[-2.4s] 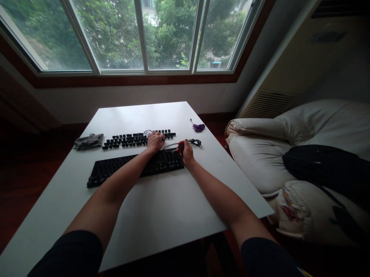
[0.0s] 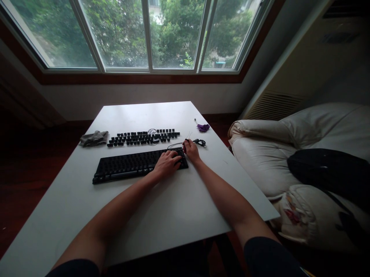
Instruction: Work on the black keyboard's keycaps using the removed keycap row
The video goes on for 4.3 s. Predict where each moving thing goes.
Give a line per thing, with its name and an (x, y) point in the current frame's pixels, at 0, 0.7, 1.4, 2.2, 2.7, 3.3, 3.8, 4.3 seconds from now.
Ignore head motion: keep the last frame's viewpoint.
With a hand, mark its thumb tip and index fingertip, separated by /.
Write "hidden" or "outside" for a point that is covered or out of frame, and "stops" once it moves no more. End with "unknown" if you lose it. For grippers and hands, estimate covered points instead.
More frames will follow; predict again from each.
wire keycap puller with black handle: (188, 142) (187, 140) (184, 141) (186, 143) (185, 143) (176, 145) (174, 150) (182, 141)
black keycap: hidden hidden hidden hidden (179, 153) (172, 147) (167, 148) hidden
left hand: (180, 163)/(183, 158) (180, 164)/(182, 157) (180, 164)/(182, 158) (179, 162)/(181, 156) (177, 158)/(178, 157) (169, 149)/(171, 148) (166, 148)/(166, 149) (173, 155)/(172, 156)

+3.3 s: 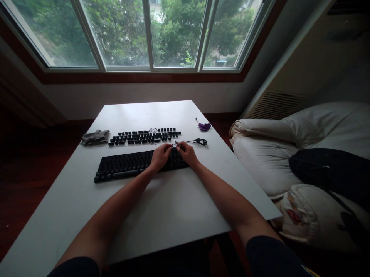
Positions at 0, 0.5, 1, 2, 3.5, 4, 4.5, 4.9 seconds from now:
left hand: (171, 148)/(173, 147) (168, 147)/(168, 148) (174, 154)/(174, 155) (158, 179)/(164, 172) (159, 178)/(164, 169) stops
right hand: (178, 147)/(177, 148) (173, 153)/(174, 151) (183, 144)/(184, 145) (180, 140)/(182, 140) (175, 139)/(178, 138) (175, 140)/(176, 139) (175, 140)/(176, 138) (174, 140)/(172, 136)

